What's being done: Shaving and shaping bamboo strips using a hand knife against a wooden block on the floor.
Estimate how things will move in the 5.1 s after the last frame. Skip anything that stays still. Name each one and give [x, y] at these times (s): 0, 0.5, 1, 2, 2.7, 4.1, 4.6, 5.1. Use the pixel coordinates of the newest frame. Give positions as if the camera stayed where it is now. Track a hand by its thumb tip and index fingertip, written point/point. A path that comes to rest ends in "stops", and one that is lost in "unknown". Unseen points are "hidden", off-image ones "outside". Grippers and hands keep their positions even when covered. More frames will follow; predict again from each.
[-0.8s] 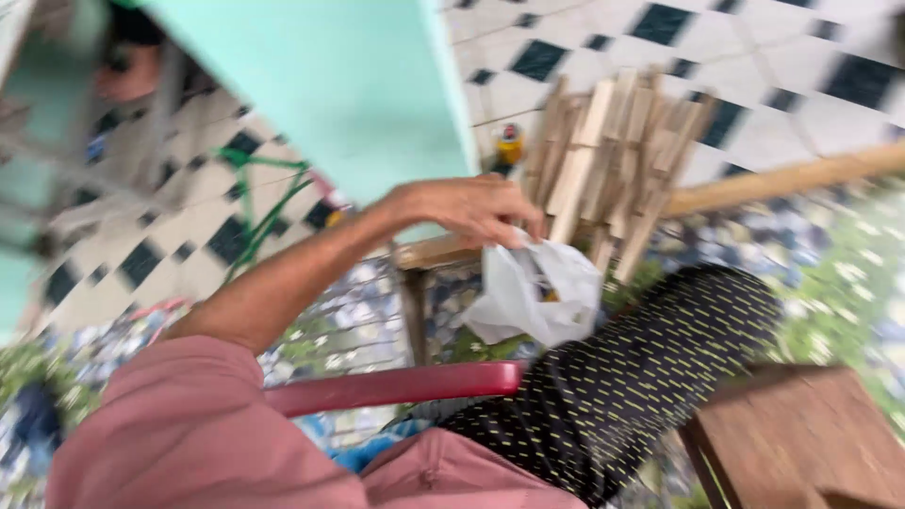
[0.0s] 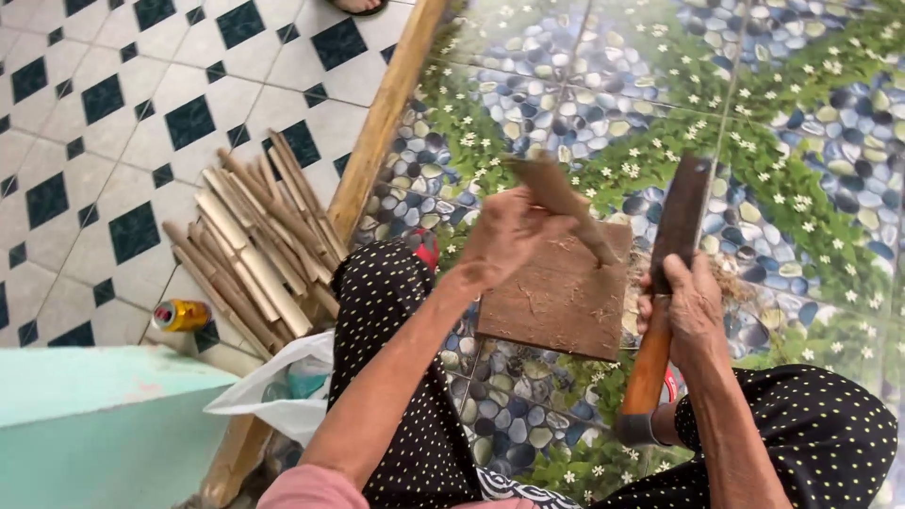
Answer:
bamboo strip: [566, 202] [499, 195] [514, 205] [534, 217] [527, 211] [515, 203] [523, 206] [508, 202]
knife with orange wooden handle: [662, 297] [604, 304] [576, 298] [527, 289] [622, 302] outside outside [637, 296]
left hand: [575, 229]/[577, 222] [480, 195]/[479, 186] [494, 208]/[491, 184] [501, 216]/[502, 207] [499, 212]/[498, 199] [504, 206]/[503, 177] [511, 203]/[516, 177] [489, 203]/[484, 195]
right hand: [665, 256]/[661, 249] [604, 271]/[598, 283] [574, 264]/[570, 282] [529, 254]/[515, 265] [626, 260]/[614, 260] outside outside [641, 279]/[635, 280]

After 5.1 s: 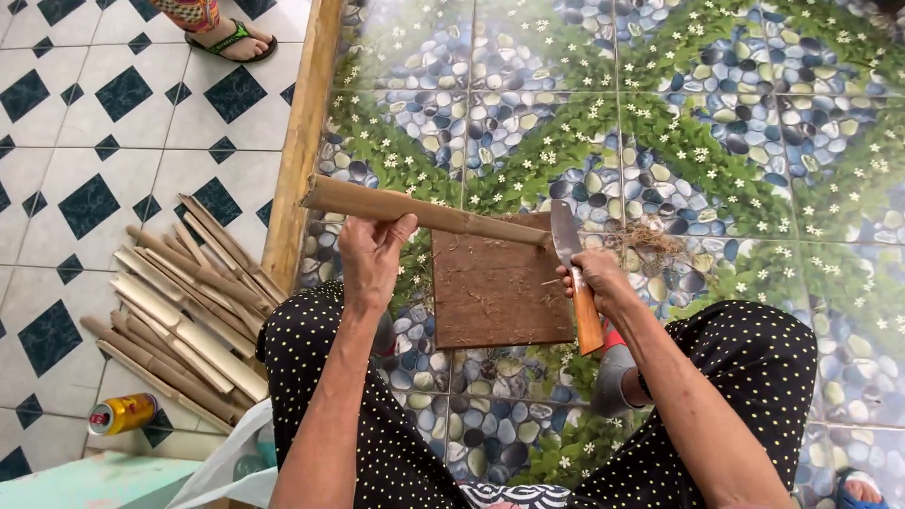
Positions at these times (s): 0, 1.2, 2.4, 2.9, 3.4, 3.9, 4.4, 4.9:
bamboo strip: [427, 216] [425, 224] [419, 222] [429, 228] [437, 232] [439, 232] [426, 222] [428, 225]
knife with orange wooden handle: [575, 274] [529, 279] [541, 290] [485, 276] [495, 274] [496, 271] [530, 287] [491, 294]
left hand: [408, 221]/[403, 214] [413, 221]/[411, 213] [425, 229]/[410, 205] [438, 231]/[417, 220] [450, 235]/[427, 220] [451, 233]/[426, 219] [409, 220]/[392, 199] [406, 219]/[387, 200]
right hand: [575, 257]/[570, 260] [514, 247]/[513, 272] [529, 283]/[523, 280] [506, 298]/[492, 273] [514, 293]/[500, 273] [521, 298]/[506, 278] [525, 261]/[521, 266] [488, 260]/[486, 280]

